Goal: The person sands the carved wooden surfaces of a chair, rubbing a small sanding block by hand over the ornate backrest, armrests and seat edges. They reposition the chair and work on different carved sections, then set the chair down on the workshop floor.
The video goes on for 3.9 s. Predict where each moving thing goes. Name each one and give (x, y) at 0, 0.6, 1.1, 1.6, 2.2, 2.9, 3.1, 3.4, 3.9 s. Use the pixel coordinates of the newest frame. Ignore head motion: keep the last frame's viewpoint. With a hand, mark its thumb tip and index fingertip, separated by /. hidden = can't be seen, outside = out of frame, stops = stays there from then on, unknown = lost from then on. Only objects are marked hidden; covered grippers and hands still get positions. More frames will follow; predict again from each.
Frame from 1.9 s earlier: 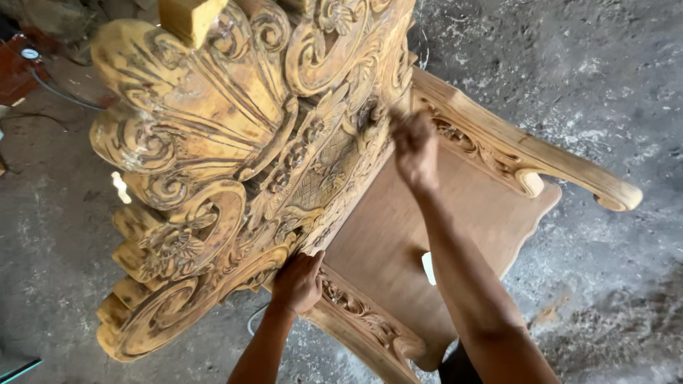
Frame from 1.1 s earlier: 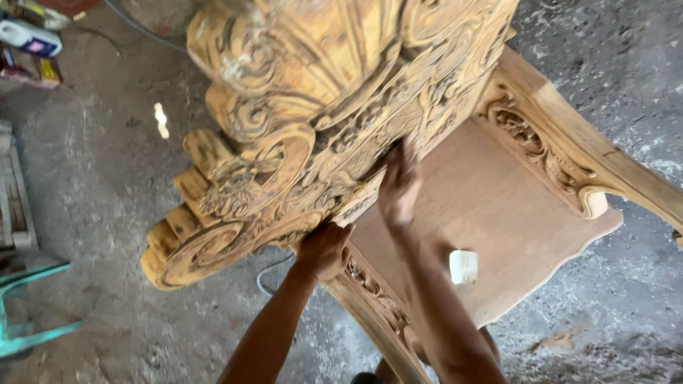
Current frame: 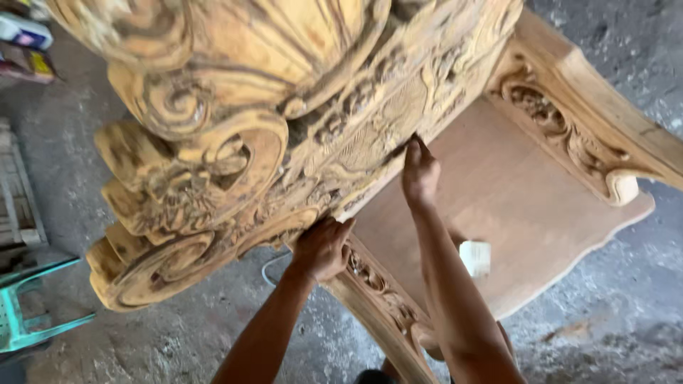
folded piece of sandpaper: (414, 140) (436, 125) (474, 316) outside (289, 190) (331, 189) (261, 184) (271, 175) (275, 257)
left hand: (348, 246)/(351, 216) (348, 248)/(350, 218) (364, 257)/(365, 231) outside/(362, 376) (265, 182)/(180, 78) (192, 133)/(191, 75) (174, 127)/(176, 77) (108, 135)/(149, 78) (151, 187)/(133, 142)
right hand: (428, 141)/(421, 141) (433, 129)/(424, 131) (469, 322)/(464, 309) outside (286, 216)/(301, 186) (306, 195)/(298, 180) (285, 177)/(291, 160) (279, 185)/(277, 165) (274, 257)/(281, 241)

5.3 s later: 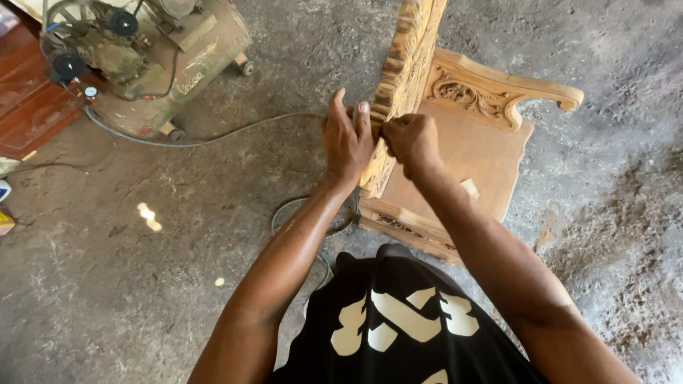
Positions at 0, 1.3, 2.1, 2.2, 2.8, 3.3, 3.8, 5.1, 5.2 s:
folded piece of sandpaper: (384, 128) (419, 115) (405, 50) (384, 43) (385, 52) (402, 48) (381, 56) (428, 185) (421, 186)
left hand: (363, 106)/(343, 90) (388, 121)/(372, 105) (386, 117)/(375, 111) (386, 118)/(376, 113) (385, 116)/(369, 112) (383, 118)/(369, 114) (382, 118)/(367, 115) (428, 202)/(418, 175) (420, 197)/(414, 174)
right hand: (390, 121)/(388, 135) (414, 114)/(416, 115) (385, 51)/(399, 39) (385, 47)/(397, 37) (386, 59)/(395, 48) (387, 48)/(396, 41) (385, 52)/(409, 40) (435, 184)/(427, 180) (433, 180)/(424, 179)

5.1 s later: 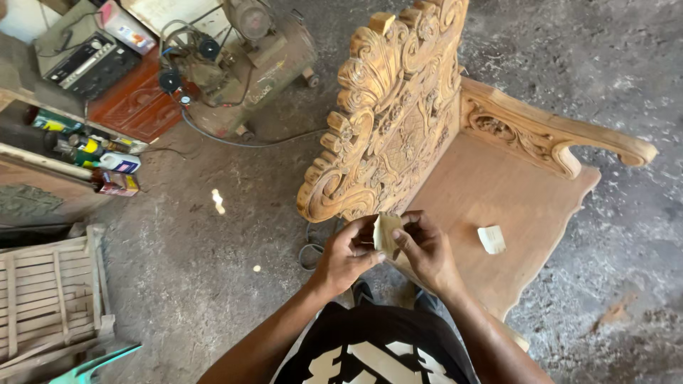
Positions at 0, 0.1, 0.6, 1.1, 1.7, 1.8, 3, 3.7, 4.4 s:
folded piece of sandpaper: (388, 234) (384, 232) (412, 135) (376, 74) (370, 71) (378, 80) (390, 87) (369, 61) (371, 66)
left hand: (381, 251)/(379, 221) (378, 244)/(378, 219) (366, 145)/(347, 103) (355, 137)/(337, 116) (357, 137)/(338, 117) (357, 137)/(338, 118) (363, 133)/(342, 108) (365, 120)/(351, 109) (364, 118)/(357, 105)
right hand: (394, 234)/(394, 227) (396, 228)/(394, 224) (406, 136)/(404, 130) (370, 73)/(371, 74) (374, 77)/(371, 74) (374, 78)/(371, 75) (380, 74)/(383, 82) (366, 69)/(368, 63) (369, 58)/(369, 55)

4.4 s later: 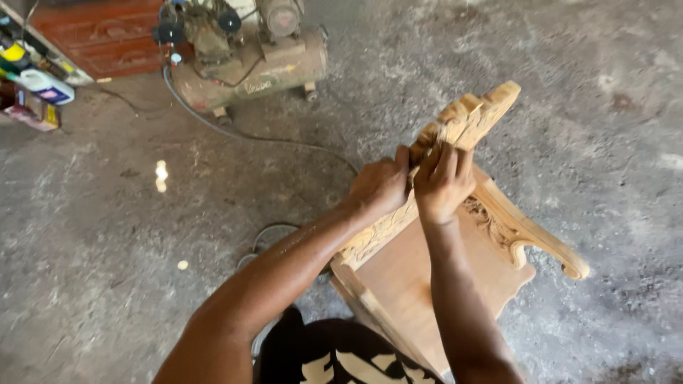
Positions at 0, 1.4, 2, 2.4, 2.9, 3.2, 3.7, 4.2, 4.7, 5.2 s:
folded piece of sandpaper: (442, 139) (450, 144) (452, 153) (452, 126) (458, 164) (448, 130) (442, 109) (453, 122) (452, 128) (429, 113)
right hand: (443, 132)/(444, 129) (451, 139)/(452, 146) (449, 141)/(456, 151) (451, 138)/(452, 147) (453, 151)/(457, 158) (439, 129)/(459, 135) (439, 117)/(452, 124) (441, 122)/(453, 128) (438, 120)/(452, 124) (433, 120)/(447, 122)

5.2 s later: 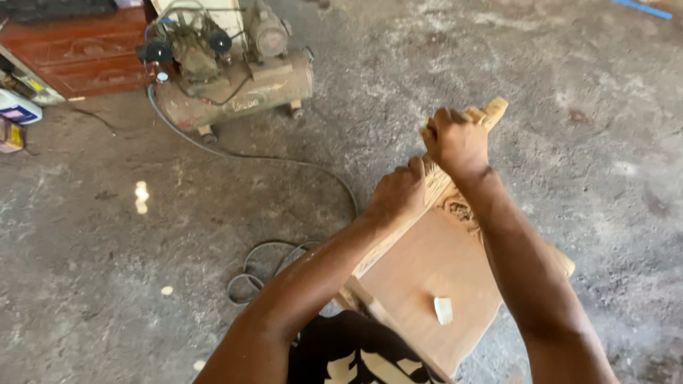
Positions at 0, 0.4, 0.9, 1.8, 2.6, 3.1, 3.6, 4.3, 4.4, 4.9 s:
folded piece of sandpaper: (431, 127) (447, 134) (453, 126) (463, 167) (417, 252) (425, 234) (438, 134) (419, 193) (450, 163) (425, 165)
left hand: (418, 181)/(413, 172) (417, 184)/(413, 175) (418, 182)/(416, 174) (417, 183)/(413, 164) (400, 258)/(404, 250) (428, 235)/(418, 182) (408, 176)/(398, 157) (409, 178)/(390, 175) stops
right hand: (435, 133)/(448, 135) (437, 132)/(452, 138) (449, 135)/(460, 139) (457, 159)/(474, 159) (436, 253)/(445, 234) (414, 252)/(423, 213) (441, 150)/(435, 134) (437, 178)/(423, 172) (443, 173)/(427, 174) (430, 178)/(418, 183)

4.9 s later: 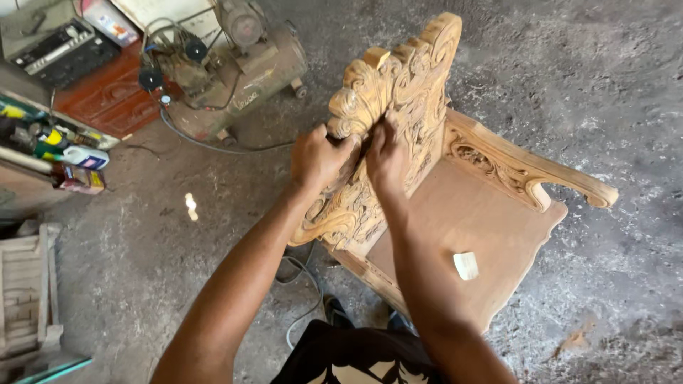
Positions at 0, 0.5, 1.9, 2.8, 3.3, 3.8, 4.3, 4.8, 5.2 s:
folded piece of sandpaper: (386, 117) (442, 112) (438, 112) (418, 133) (437, 138) (391, 185) (413, 173) (379, 189) (367, 196)
left hand: (355, 137)/(337, 140) (349, 146)/(330, 144) (351, 150)/(331, 150) (351, 150)/(331, 148) (350, 150)/(330, 146) (353, 148)/(332, 146) (353, 146)/(331, 145) stops
right hand: (392, 131)/(387, 139) (432, 124)/(436, 118) (438, 118)/(434, 116) (424, 125)/(442, 119) (428, 149)/(422, 131) (395, 169)/(397, 164) (396, 182)/(394, 175) (385, 185)/(385, 174) (377, 181)/(378, 166)

